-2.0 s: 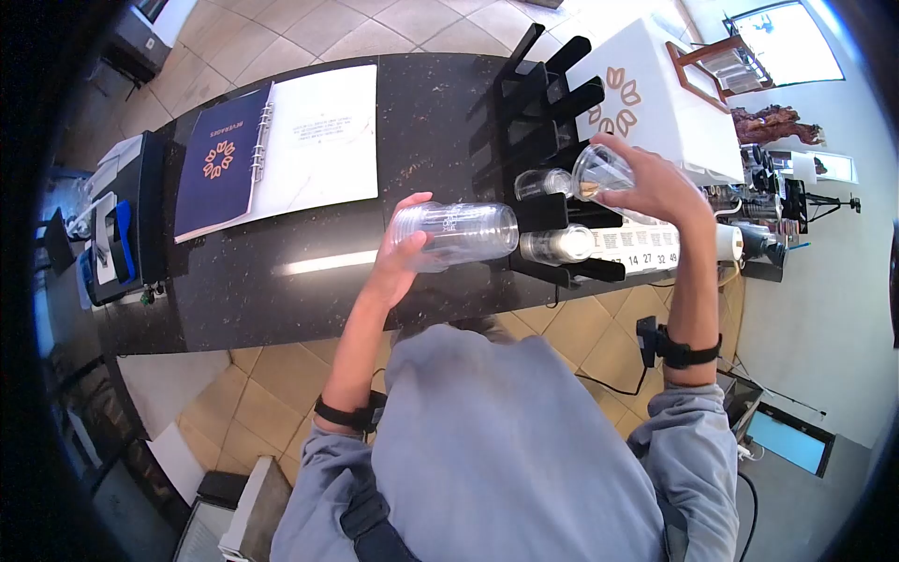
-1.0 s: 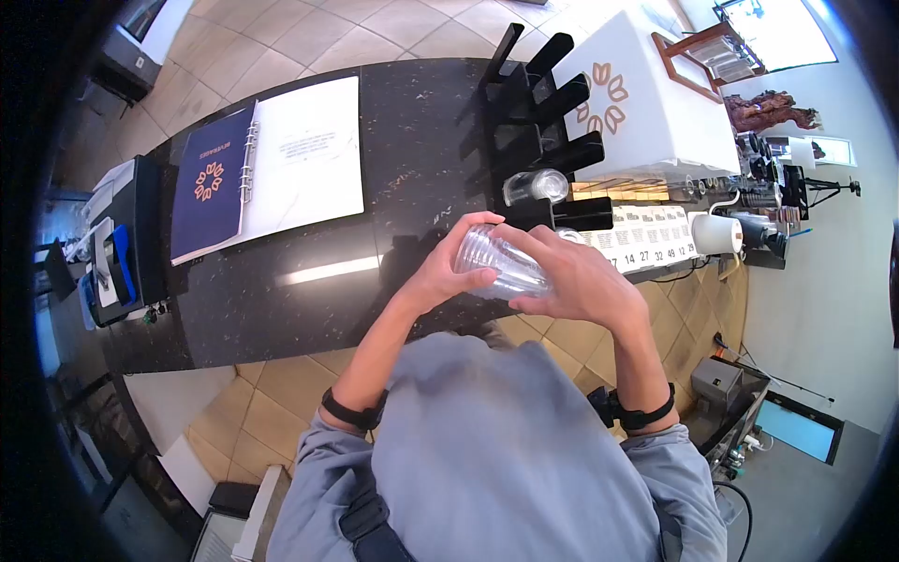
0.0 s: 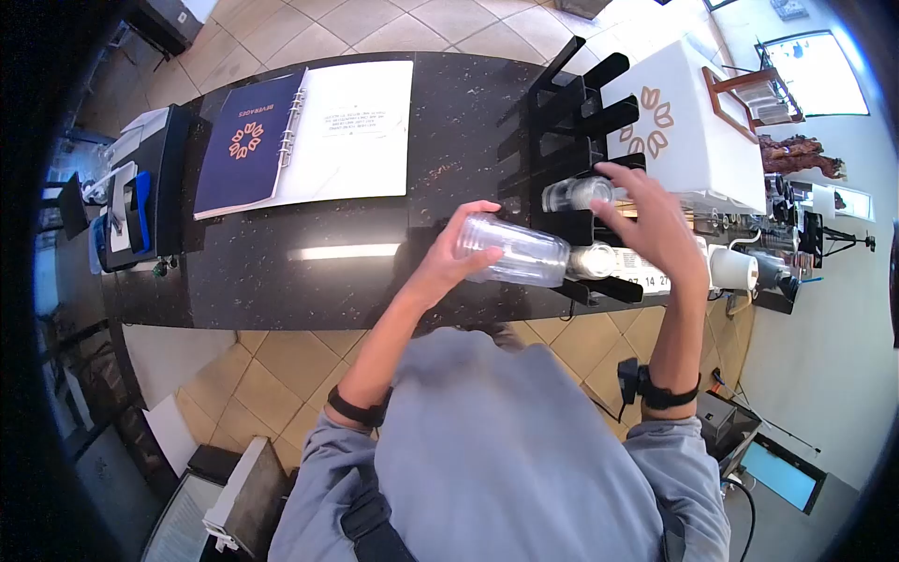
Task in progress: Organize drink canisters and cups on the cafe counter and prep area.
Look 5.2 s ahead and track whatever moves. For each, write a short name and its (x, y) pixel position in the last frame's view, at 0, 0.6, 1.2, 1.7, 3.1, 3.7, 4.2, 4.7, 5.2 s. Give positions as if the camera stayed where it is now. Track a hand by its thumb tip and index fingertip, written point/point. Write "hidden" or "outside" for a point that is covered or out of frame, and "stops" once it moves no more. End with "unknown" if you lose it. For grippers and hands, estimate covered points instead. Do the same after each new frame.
stack of clear plastic cups: (513, 251) (545, 272) (467, 225) (541, 274) (609, 200) stops
black tiered cup holder: (579, 171) (579, 171) (579, 171) (579, 171) (592, 172) (605, 169) (606, 167) (616, 192) (618, 197)
clear plastic cup: hidden hidden (613, 195) (589, 193) hidden hidden hidden hidden hidden
left hand: (499, 252)/(494, 207) (535, 276)/(542, 231) (429, 210)/(448, 180) (531, 265)/(512, 191) (530, 220)/(529, 195) (541, 214)/(548, 201) (540, 220)/(545, 189) (538, 250)/(542, 224) (551, 276)/(555, 261)
right hand: (594, 215)/(599, 162) (559, 316)/(547, 239) (621, 220)/(616, 165) (537, 311)/(525, 230) (623, 279)/(631, 260) (638, 272)/(632, 263) (642, 272)/(636, 263) (644, 278)/(655, 257) (622, 283)/(637, 264)

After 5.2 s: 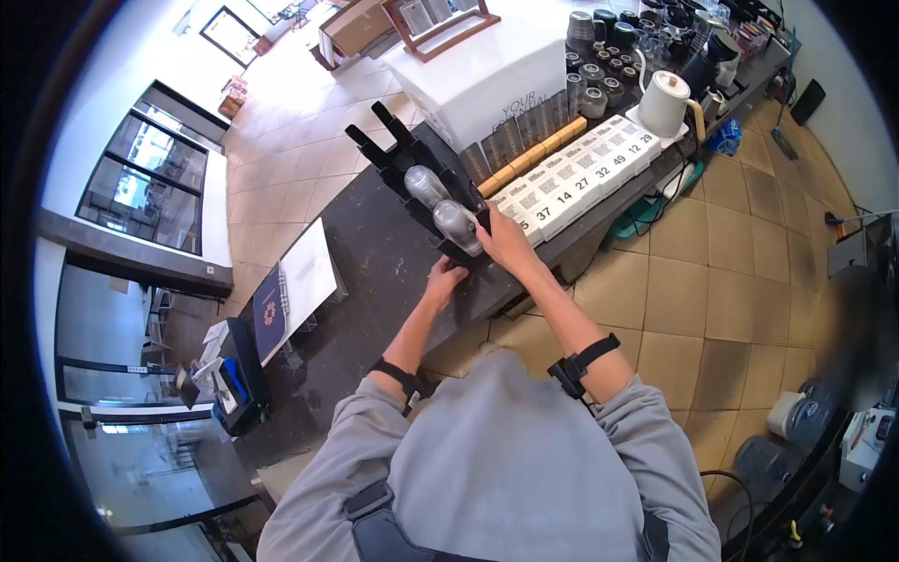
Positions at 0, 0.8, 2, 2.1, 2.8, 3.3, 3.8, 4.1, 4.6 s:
black tiered cup holder: (419, 183) (428, 183) (456, 200) stops
left hand: (465, 268)/(464, 255) (470, 271)/(461, 258) (633, 271)/(628, 278) (675, 241)/(668, 248) (749, 131)/(748, 139) (728, 77)/(716, 79) (722, 73)/(715, 80) stops
right hand: (477, 226)/(486, 202) (496, 231)/(499, 211) (754, 355)/(748, 357) (768, 338)/(763, 339) (782, 161)/(780, 166) (733, 69)/(725, 65) (719, 58)/(717, 69) (720, 64)/(717, 70) (727, 60)/(719, 65)

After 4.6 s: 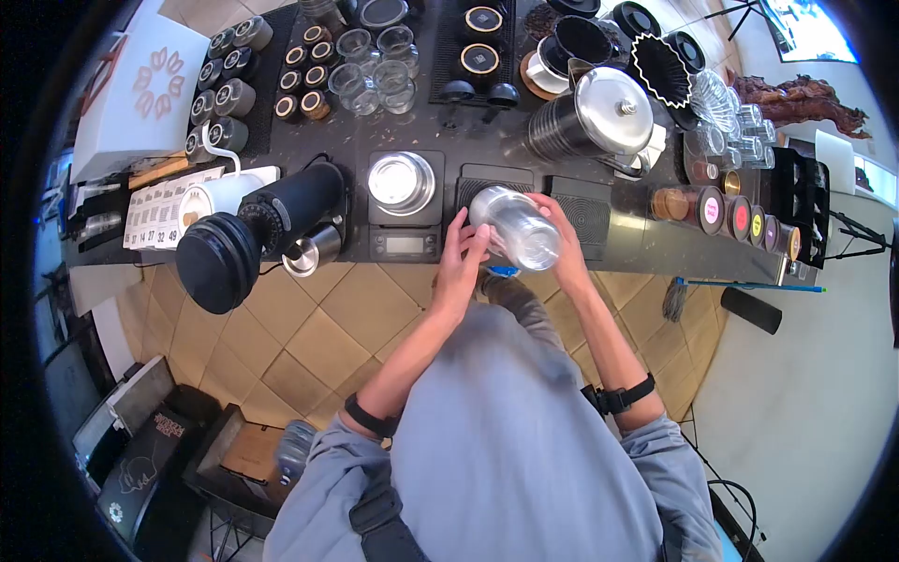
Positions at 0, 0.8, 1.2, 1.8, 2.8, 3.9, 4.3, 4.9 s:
stack of clear plastic cups: (513, 228) (487, 383) (419, 483) (312, 537) (145, 439) (67, 308) (62, 271) (66, 230)
left hand: (480, 228)/(466, 211) (459, 407)/(430, 322) (402, 468)/(385, 438) (314, 535)/(301, 508) (158, 450)/(150, 418) (71, 309)/(73, 279) (66, 273)/(73, 243) (64, 235)/(78, 208)
right hand: (541, 209)/(525, 197) (501, 345)/(465, 326) (419, 480)/(386, 464) (336, 543)/(292, 533) (158, 452)/(135, 423) (70, 320)/(64, 292) (63, 284)/(61, 256) unknown

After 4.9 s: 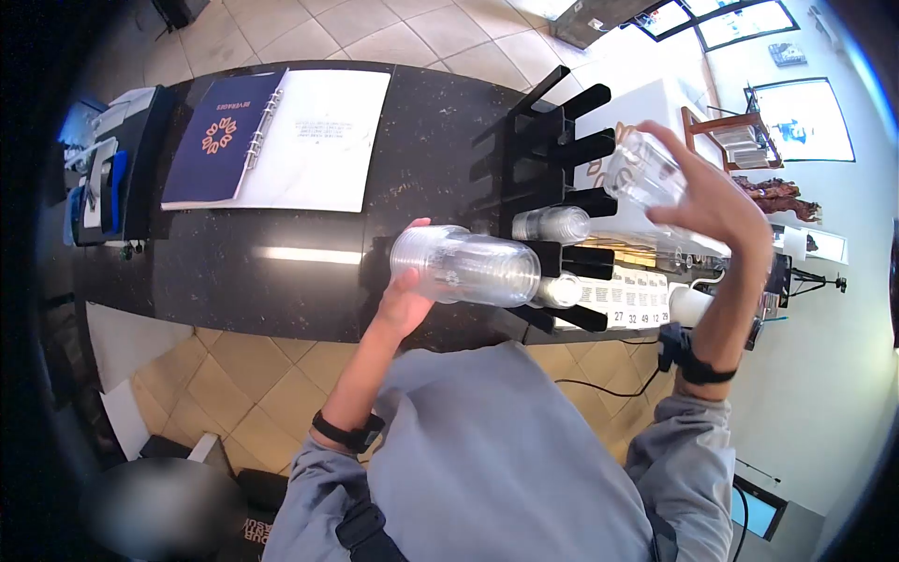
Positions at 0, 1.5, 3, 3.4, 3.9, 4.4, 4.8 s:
stack of clear plastic cups: (466, 267) (470, 255) (410, 250) (469, 251) (451, 250) (417, 252) (453, 262)
clear plastic cup: (643, 171) (532, 161) hidden hidden hidden hidden hidden
clear plastic cup: hidden hidden hidden hidden (587, 262) (574, 162) (546, 171)
left hand: (410, 273)/(429, 220) (434, 265)/(432, 201) (370, 258)/(371, 207) (455, 263)/(448, 199) (423, 255)/(425, 203) (384, 263)/(382, 208) (431, 272)/(424, 211)
right hand: (660, 218)/(643, 128) (506, 298)/(488, 210) (573, 177)/(571, 138) (483, 300)/(469, 217) (590, 300)/(573, 213) (571, 179)/(564, 141) (541, 186)/(541, 154)

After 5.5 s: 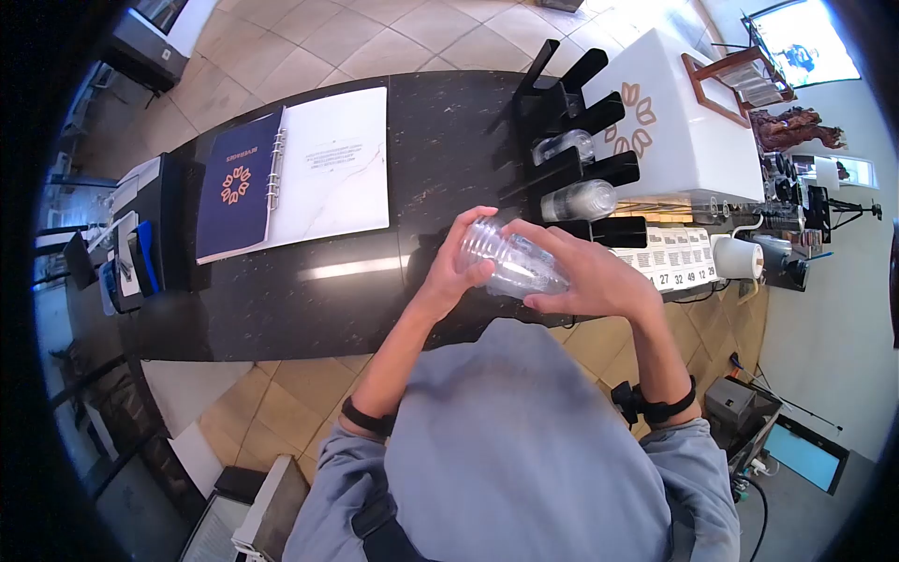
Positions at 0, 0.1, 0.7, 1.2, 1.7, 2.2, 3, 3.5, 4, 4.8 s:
black tiered cup holder: (573, 166) (573, 166) (573, 166) (573, 166) (573, 166) (573, 166) (573, 166) (573, 166) (573, 166) (588, 182)
stack of clear plastic cups: (508, 261) (481, 244) (450, 249) (507, 256) (492, 241) (473, 251) (638, 159) (581, 141) stops
clear plastic cup: hidden (564, 260) (597, 139) (569, 144) (569, 144) hidden hidden hidden hidden hidden
clear plastic cup: hidden hidden hidden hidden (627, 238) (594, 138) (580, 143) hidden hidden hidden
left hand: (494, 270)/(488, 212) (458, 252)/(453, 203) (407, 256)/(411, 213) (496, 260)/(489, 206) (475, 239)/(466, 200) (440, 247)/(441, 212) (541, 255)/(536, 217) (487, 250)/(490, 234) (507, 212)/(511, 185) (523, 215)/(528, 179)
right hand: (537, 306)/(516, 230) (590, 282)/(567, 199) (598, 152)/(585, 110) (522, 301)/(496, 222) (633, 275)/(613, 192) (592, 149)/(585, 108) (639, 199)/(632, 116) (596, 136)/(604, 102) (630, 258)/(635, 222) (631, 260)/(636, 223)

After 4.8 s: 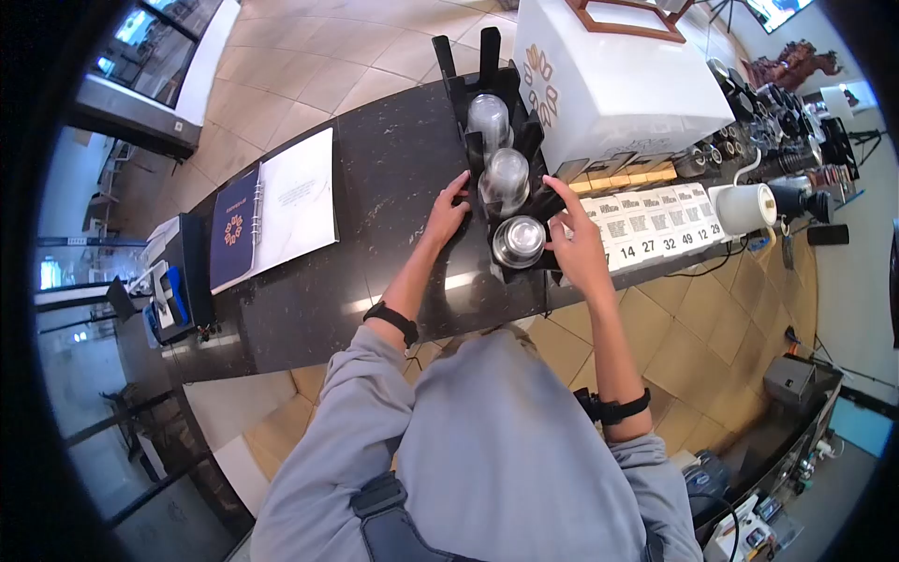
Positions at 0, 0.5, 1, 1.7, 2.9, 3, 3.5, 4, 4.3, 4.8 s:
black tiered cup holder: (499, 157) (595, 206) stops
stack of clear plastic cups: hidden hidden hidden (789, 190) (789, 190) (789, 190) (788, 189) (783, 194) (784, 194) (810, 189)
left hand: (467, 209)/(467, 174) (460, 226)/(467, 200) (480, 304)/(489, 289) (586, 360)/(580, 360) (786, 244)/(782, 242) (790, 231)/(783, 223) (793, 204)/(784, 188) (785, 202)/(773, 193) (786, 203)/(774, 196) (804, 202)/(803, 181)
right hand: (555, 224)/(549, 182) (612, 264)/(615, 240) (614, 411)/(606, 413) (682, 413)/(678, 412) (808, 229)/(804, 225) (806, 216)/(801, 209) (787, 180)/(775, 179) (787, 185)/(778, 182) (789, 187)/(779, 180) (812, 208)/(797, 174)

